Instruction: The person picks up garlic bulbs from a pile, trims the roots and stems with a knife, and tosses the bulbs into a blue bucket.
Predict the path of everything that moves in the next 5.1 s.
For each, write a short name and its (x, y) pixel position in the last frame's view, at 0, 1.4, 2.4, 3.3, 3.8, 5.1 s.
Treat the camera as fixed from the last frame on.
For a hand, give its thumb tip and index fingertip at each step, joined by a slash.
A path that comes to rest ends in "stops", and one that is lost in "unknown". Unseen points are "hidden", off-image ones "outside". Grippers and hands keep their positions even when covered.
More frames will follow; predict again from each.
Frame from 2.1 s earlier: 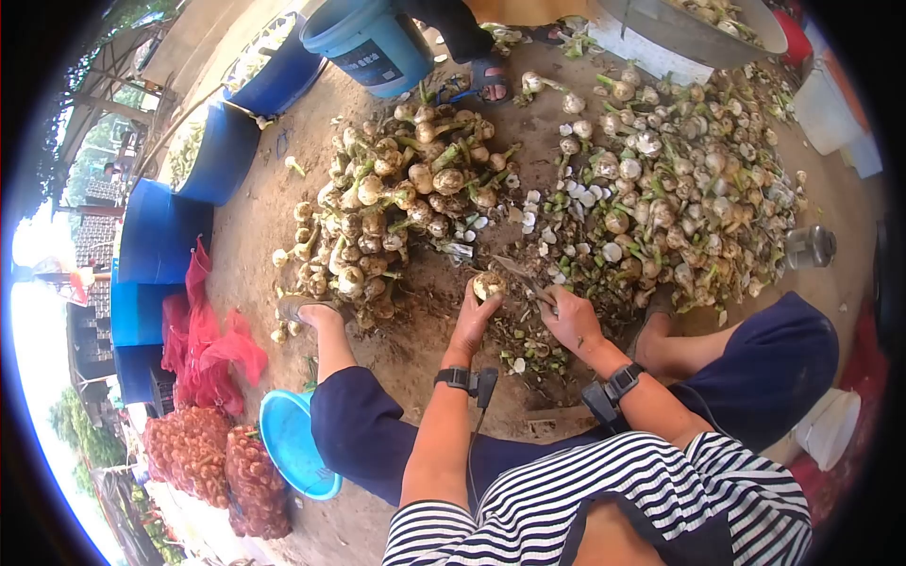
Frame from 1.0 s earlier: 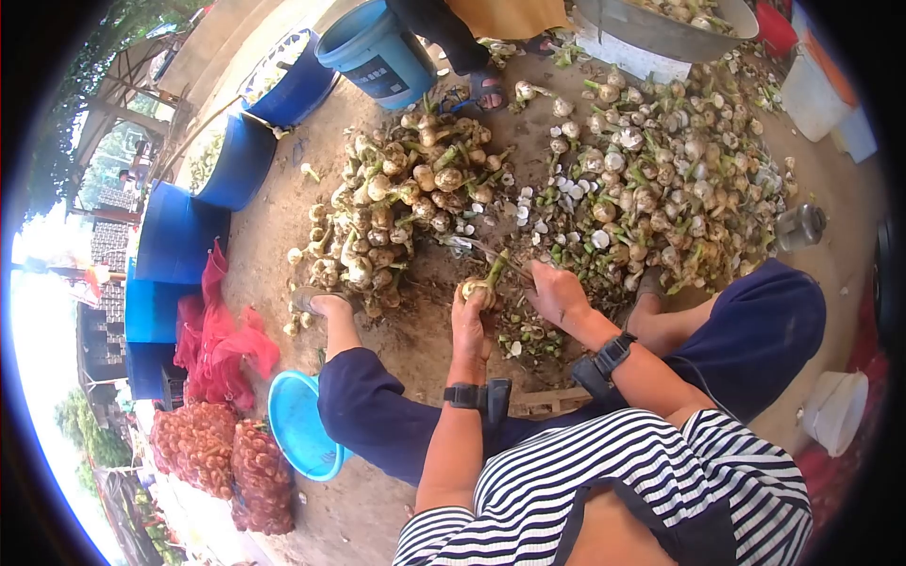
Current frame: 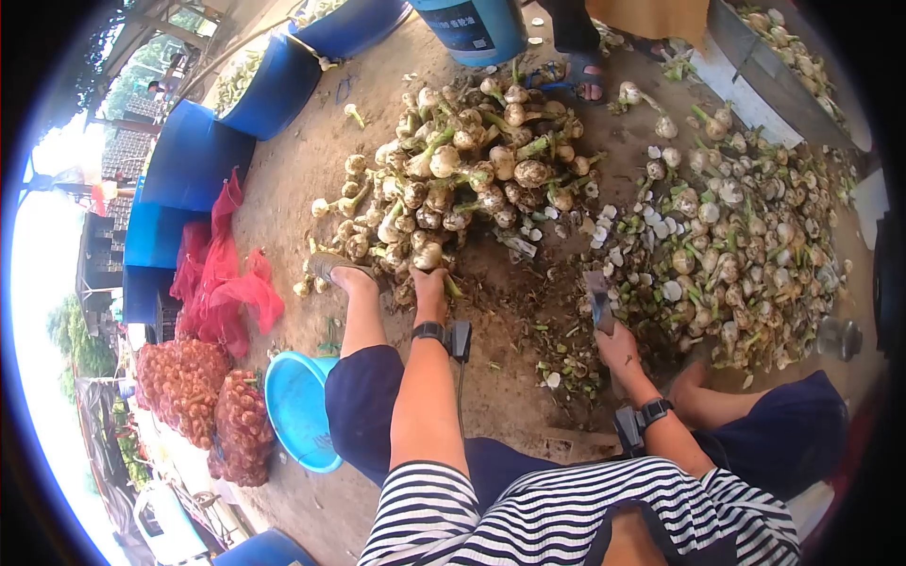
knife: (600, 306) (613, 330) (605, 309) (577, 358) (631, 309) (614, 314)
garlic bulb with stem: (428, 258) (538, 358) hidden hidden hidden hidden
garlic bulb with stem: hidden hidden (425, 242) (570, 342) (626, 415) hidden
left hand: (446, 267)/(426, 254) (538, 356)/(534, 337) (442, 249)/(407, 237) (583, 360)/(575, 341) (626, 463)/(628, 368) (546, 245)/(494, 226)
right hand: (596, 330)/(602, 327) (619, 359)/(628, 349) (599, 334)/(604, 335) (605, 374)/(608, 362) (636, 342)/(641, 334) (613, 344)/(615, 340)

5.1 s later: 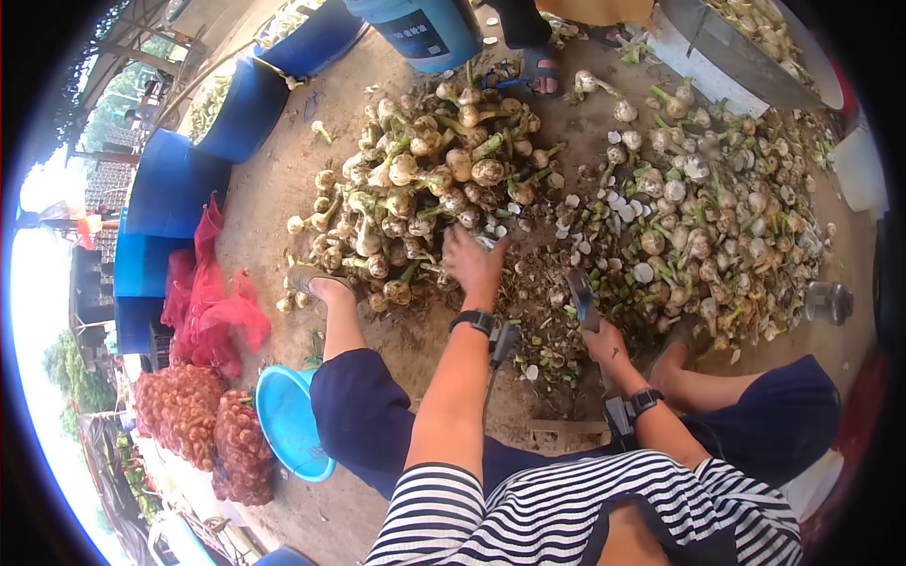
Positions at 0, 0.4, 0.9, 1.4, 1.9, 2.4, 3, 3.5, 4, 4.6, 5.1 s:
knife: (583, 301) (580, 295) (530, 340) (596, 305) (573, 309) (589, 300) (584, 282) (534, 349) (574, 312) (576, 308) (578, 306)
garlic bulb with stem: hidden (493, 259) (526, 329) (572, 375) (527, 341) hidden hidden hidden hidden hidden hidden
garlic bulb with stem: hidden (478, 274) (478, 274) (478, 274) (478, 274) (541, 213) (502, 273) (516, 313) (502, 320) (669, 247) hidden
left hand: (506, 240)/(454, 227) (500, 274)/(482, 249) (550, 344)/(534, 322) (578, 406)/(569, 346) (517, 335)/(519, 318) (572, 264)/(574, 230) (518, 277)/(515, 274) (551, 352)/(543, 346) (539, 366)/(520, 328) (664, 299)/(636, 221) (436, 243)/(401, 248)
right hand: (585, 331)/(588, 327) (579, 320)/(584, 316) (563, 348)/(566, 342) (606, 332)/(611, 327) (586, 336)/(589, 325) (590, 331)/(592, 336) (579, 318)/(585, 312) (565, 364)/(569, 356) (587, 340)/(593, 331) (575, 343)/(578, 339) (579, 330)/(578, 332)

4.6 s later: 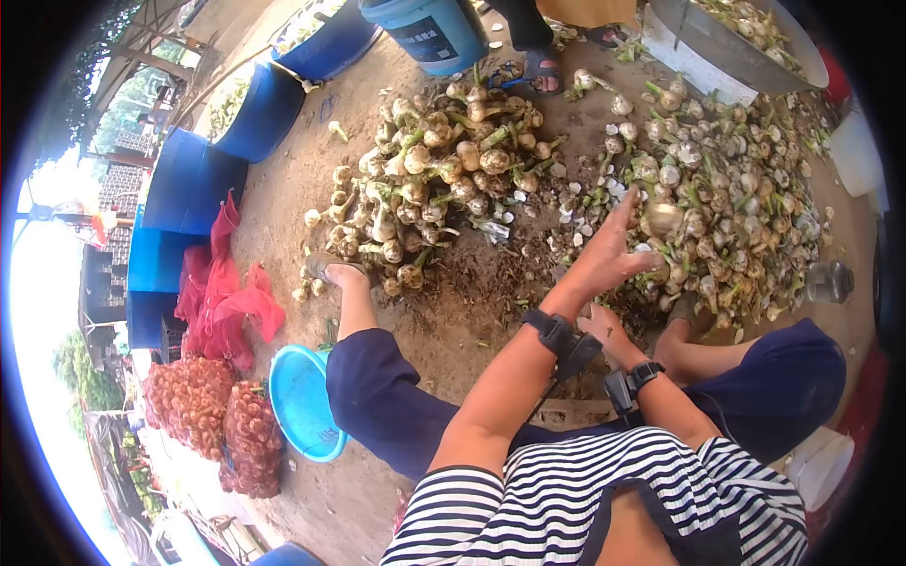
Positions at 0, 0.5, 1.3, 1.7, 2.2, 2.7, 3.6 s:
knife: (579, 282) (582, 284) (629, 259) (615, 264) (589, 261) (568, 287) (568, 288)
garlic bulb with stem: hidden hidden hidden hidden (550, 306) (540, 303) (559, 339)
left hand: (654, 252)/(624, 186) (448, 229)/(414, 234) (564, 296)/(573, 275) (576, 291)/(576, 266) (567, 307)/(543, 289) (551, 310)/(546, 296) (576, 347)/(570, 326)
right hand: (580, 317)/(582, 315) (583, 307)/(582, 309) (619, 283)/(621, 285) (607, 288)/(612, 290) (594, 295)/(599, 293) (580, 317)/(589, 307) (602, 319)/(605, 312)

